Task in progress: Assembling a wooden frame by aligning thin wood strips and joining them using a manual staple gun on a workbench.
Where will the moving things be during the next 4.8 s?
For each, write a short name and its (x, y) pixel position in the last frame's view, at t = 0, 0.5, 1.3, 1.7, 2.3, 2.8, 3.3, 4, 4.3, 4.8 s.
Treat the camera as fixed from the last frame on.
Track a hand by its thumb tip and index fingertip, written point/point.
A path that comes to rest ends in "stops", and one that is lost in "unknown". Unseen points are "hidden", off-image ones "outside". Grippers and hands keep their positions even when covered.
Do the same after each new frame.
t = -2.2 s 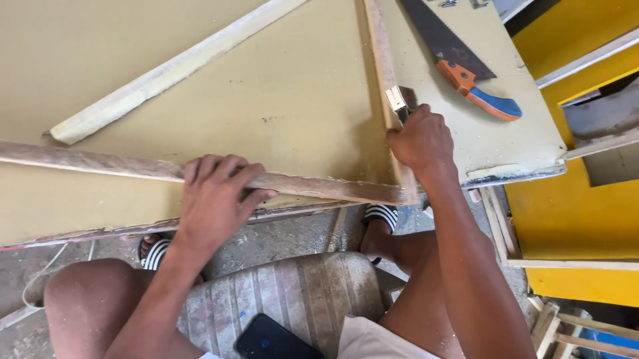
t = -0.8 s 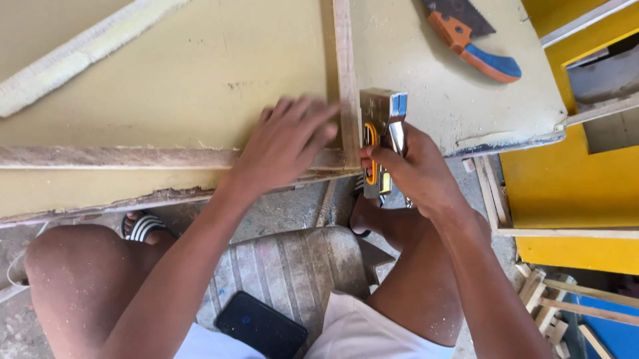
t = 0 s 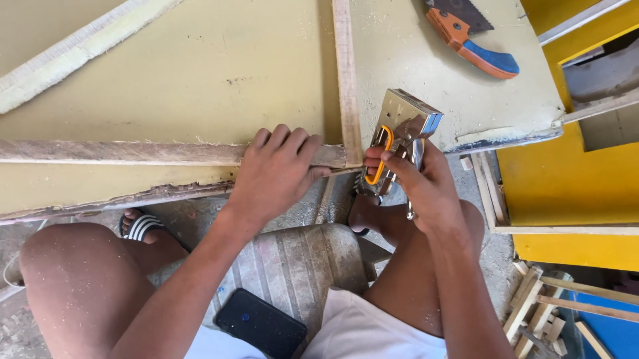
metal staple gun with orange trim: (401, 143) (409, 155) (414, 145) (402, 147) (400, 143) (396, 163) (400, 154) (412, 143) (404, 152) (390, 151)
wooden frame of joined strips: (222, 155) (217, 157) (198, 153) (218, 163) (206, 161) (210, 159) (206, 161) (206, 155) (211, 163) (202, 164)
pale whitish wood strip: (122, 23) (122, 23) (242, 46) (311, 67) (315, 63) (315, 63) (323, 58) (351, 41) (355, 45) (348, 47)
left hand: (325, 172)/(315, 143) (338, 174)/(324, 144) (246, 106)/(221, 96) (327, 111)/(325, 115) (317, 183)/(306, 158) (323, 184)/(319, 161) (345, 229)/(323, 189) (333, 207)/(316, 169) (341, 207)/(323, 196) (343, 210)/(328, 195)
right hand: (377, 157)/(377, 145) (392, 165)/(395, 151) (397, 158)/(406, 139) (377, 161)/(370, 156) (385, 171)/(377, 152) (376, 169)/(376, 158) (386, 157)/(388, 153) (400, 152)/(396, 143) (388, 159)/(388, 148) (366, 168)/(374, 151)

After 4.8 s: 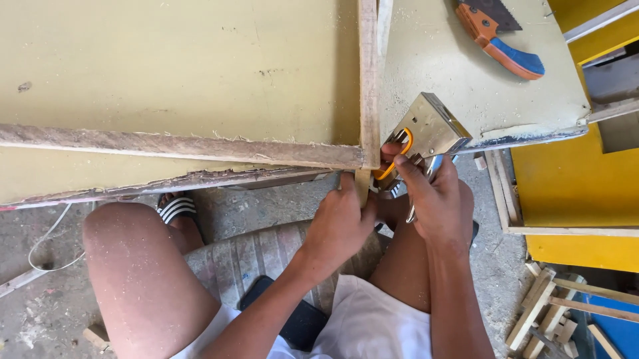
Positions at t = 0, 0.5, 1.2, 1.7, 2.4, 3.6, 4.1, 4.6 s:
metal staple gun with orange trim: (421, 143) (402, 140) (380, 142) (377, 151) (388, 147) (381, 156) (391, 153) (391, 154)
wooden frame of joined strips: (238, 151) (236, 149) (218, 147) (214, 147) (216, 151) (209, 158) stops
pale whitish wood strip: (382, 40) (390, 46) (415, 49) (412, 42) stops
left hand: (370, 200)/(354, 186) (354, 210)/(342, 189) (324, 193)/(317, 193) (346, 197)/(319, 137) (372, 165)/(320, 157) (214, 169)/(176, 151) (214, 169)/(175, 148) (221, 176)/(175, 151)
right hand: (397, 158)/(404, 142) (373, 159)/(395, 139) (352, 151)/(377, 147) (353, 158)/(377, 158) (363, 142)/(371, 156) (351, 153)/(371, 162) (364, 145)/(368, 154) (413, 164)/(412, 144)

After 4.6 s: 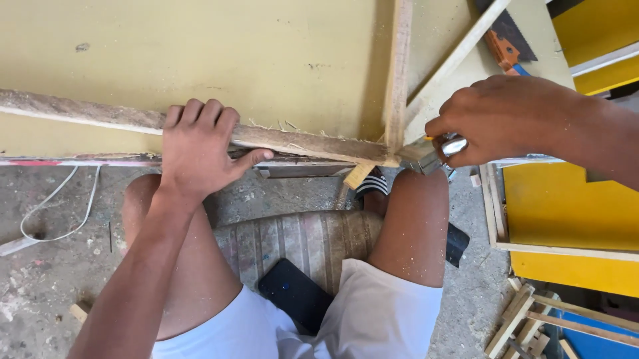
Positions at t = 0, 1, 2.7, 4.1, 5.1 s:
metal staple gun with orange trim: (429, 153) (413, 142) (316, 287) (388, 167) (411, 209)
left hand: (272, 155)/(227, 127) (274, 152)/(229, 126) (315, 287)/(329, 285) (404, 185)/(381, 192) (419, 238)/(396, 235)
right hand: (451, 162)/(449, 146) (432, 129)/(432, 111) (452, 270)/(412, 294) (342, 240)/(357, 247) (459, 221)/(415, 208)

